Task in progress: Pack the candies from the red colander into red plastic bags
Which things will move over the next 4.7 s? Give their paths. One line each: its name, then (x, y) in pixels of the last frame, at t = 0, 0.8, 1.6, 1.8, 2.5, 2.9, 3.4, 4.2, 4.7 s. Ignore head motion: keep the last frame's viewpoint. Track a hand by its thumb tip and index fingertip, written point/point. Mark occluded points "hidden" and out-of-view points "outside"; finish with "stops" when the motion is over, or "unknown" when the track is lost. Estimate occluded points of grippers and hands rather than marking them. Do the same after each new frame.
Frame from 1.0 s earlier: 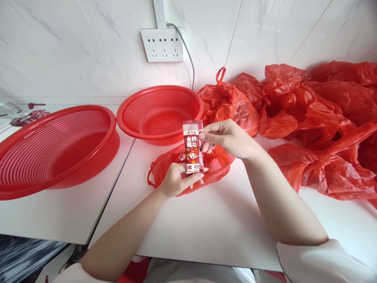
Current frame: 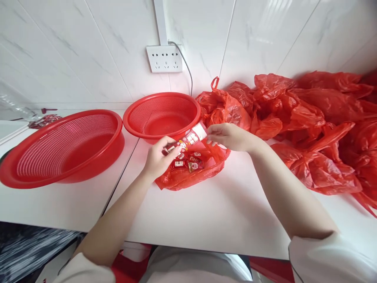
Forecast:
long red and white snack packet: (186, 141) (187, 171) stops
red candy with round white label: hidden (188, 154) (185, 154) (187, 158) (176, 148) (176, 149) (187, 165) stops
small orange candy: hidden hidden hidden hidden hidden hidden (196, 153) (186, 159) (186, 160)
left hand: (180, 150)/(178, 148) (186, 167)/(186, 160) (182, 160)/(182, 160) (183, 165)/(183, 157) (173, 153)/(170, 147) (173, 153)/(170, 149) (180, 169)/(188, 171) (184, 162)/(185, 166) (182, 159)/(183, 164)
right hand: (211, 138)/(206, 140) (193, 155)/(193, 152) (193, 160)/(192, 157) (197, 162)/(193, 160) (198, 156)/(197, 149) (196, 159)/(194, 155) (197, 156)/(197, 149) (191, 159)/(188, 163) (190, 161)/(190, 166)

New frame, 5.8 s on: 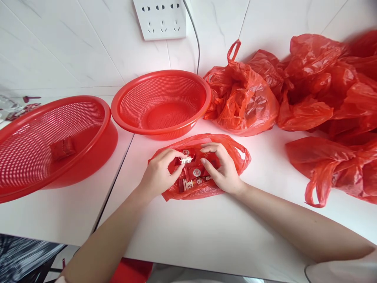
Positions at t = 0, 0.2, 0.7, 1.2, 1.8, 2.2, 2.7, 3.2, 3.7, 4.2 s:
red candy with round white label: (197, 172) (197, 172) (197, 172) (197, 172) (197, 172) (197, 172) (193, 164) (191, 161) (191, 164) (186, 161)
dark red candy with square white label: (186, 160) (191, 163) (182, 160) (185, 165) (177, 166) (174, 166) (173, 168) (172, 169) stops
green and red cartoon candy: (202, 171) (202, 171) (202, 171) (202, 171) (202, 171) (202, 171) (202, 171) (202, 171) (202, 171) (209, 161)
left hand: (182, 165)/(186, 161) (187, 169)/(185, 154) (181, 160)/(190, 155) (179, 161)/(196, 160) (172, 161)/(190, 153) (172, 169)/(183, 162) (186, 170)/(189, 164) (190, 169)/(190, 165) (189, 172)/(185, 160) (184, 168)/(187, 156)
right hand: (204, 160)/(201, 152) (198, 168)/(194, 161) (201, 165)/(197, 162) (201, 165)/(197, 162) (202, 162)/(199, 160) (201, 161)/(196, 161) (199, 165)/(198, 155) (201, 167)/(197, 159) (204, 167)/(198, 158) (213, 158)/(205, 159)

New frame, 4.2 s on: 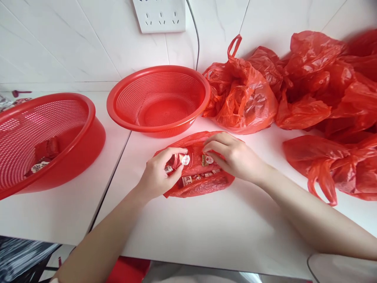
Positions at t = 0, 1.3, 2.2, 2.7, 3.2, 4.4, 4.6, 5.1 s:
red plastic bag with candies: (196, 167) (200, 171) (197, 167) (192, 177) (192, 177) (192, 177) (199, 175) (199, 176)
long red and white snack packet: (197, 178) (184, 146) (197, 174) (198, 179) stops
left hand: (182, 166)/(186, 154) (179, 161)/(176, 158) (191, 174)/(195, 170) (110, 135)/(93, 119) (115, 142)/(99, 131) (141, 191)/(142, 186) (148, 193)/(147, 191) (151, 193)/(150, 192)
right hand: (212, 156)/(204, 157) (217, 187)/(214, 178) (223, 144)/(223, 146) (195, 142)/(186, 126) (184, 143)/(179, 129) unknown

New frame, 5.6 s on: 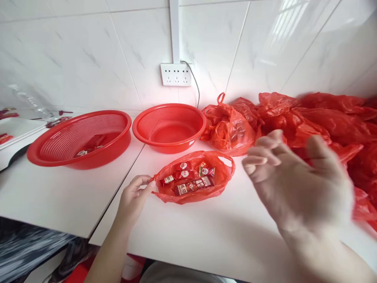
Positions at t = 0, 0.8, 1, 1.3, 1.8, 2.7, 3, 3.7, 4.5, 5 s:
red plastic bag with candies: (191, 178) (191, 178) (191, 178) (191, 178) (191, 178) (191, 178) (191, 178) (189, 179) (198, 173) (193, 164)
left hand: (155, 182)/(154, 183) (164, 159)/(162, 143) (162, 171)/(161, 156) (215, 198)/(228, 181) (237, 203)/(242, 196) (242, 209)/(243, 207) (194, 186)/(195, 200) (148, 172)/(147, 172) (205, 131)/(198, 145) (196, 127)/(204, 131)
right hand: (306, 136)/(279, 134) (301, 138)/(280, 142) (279, 145)/(267, 144) (234, 186)/(233, 162) unknown

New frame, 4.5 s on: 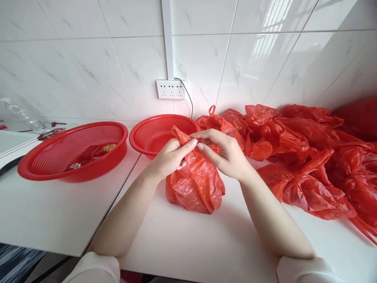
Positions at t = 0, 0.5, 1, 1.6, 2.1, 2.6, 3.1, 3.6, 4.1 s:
red plastic bag with candies: (194, 179) (189, 172) (193, 176) (197, 179) (203, 175) (216, 168) (210, 182) (367, 154) outside
left hand: (199, 141)/(193, 154) (191, 138)/(198, 141) (196, 145)/(191, 156) (190, 141)/(192, 141) (178, 149)/(185, 142) (166, 156)/(171, 139) (179, 152)/(177, 145) (168, 141)/(163, 138) (122, 128)/(115, 128)
right hand: (201, 147)/(190, 138) (217, 164)/(211, 167) (198, 143)/(186, 142) (205, 144)/(207, 144) (223, 135)/(224, 132) (256, 118)/(244, 137) (212, 183)/(205, 159) outside (372, 141)/(372, 129)

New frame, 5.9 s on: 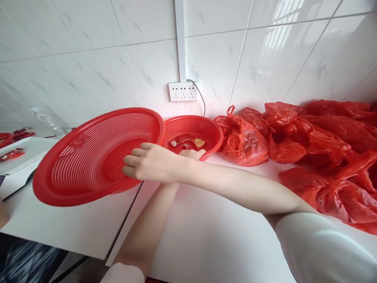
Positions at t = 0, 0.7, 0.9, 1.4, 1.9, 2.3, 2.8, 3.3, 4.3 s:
large red colander: (99, 156) (95, 194) (82, 174) (99, 153) stops
knotted red plastic bag: (287, 150) (287, 150) (287, 150) (287, 150) (292, 147) (309, 118) (262, 113) (251, 117) (251, 117)
crumpled red plastic bag: hidden hidden hidden (339, 135) (339, 135) (339, 135) (339, 135) (330, 127) (214, 164)
left hand: (205, 166)/(205, 161) (190, 160)/(201, 158) (190, 160)/(202, 157) unknown
right hand: (135, 164)/(139, 171) (140, 196)/(141, 206) (132, 186)/(110, 183) (194, 176)/(178, 169) (292, 152)/(290, 146) (338, 110)/(331, 106) (273, 133)/(271, 136) (299, 130)/(303, 129) (241, 164)/(223, 148)

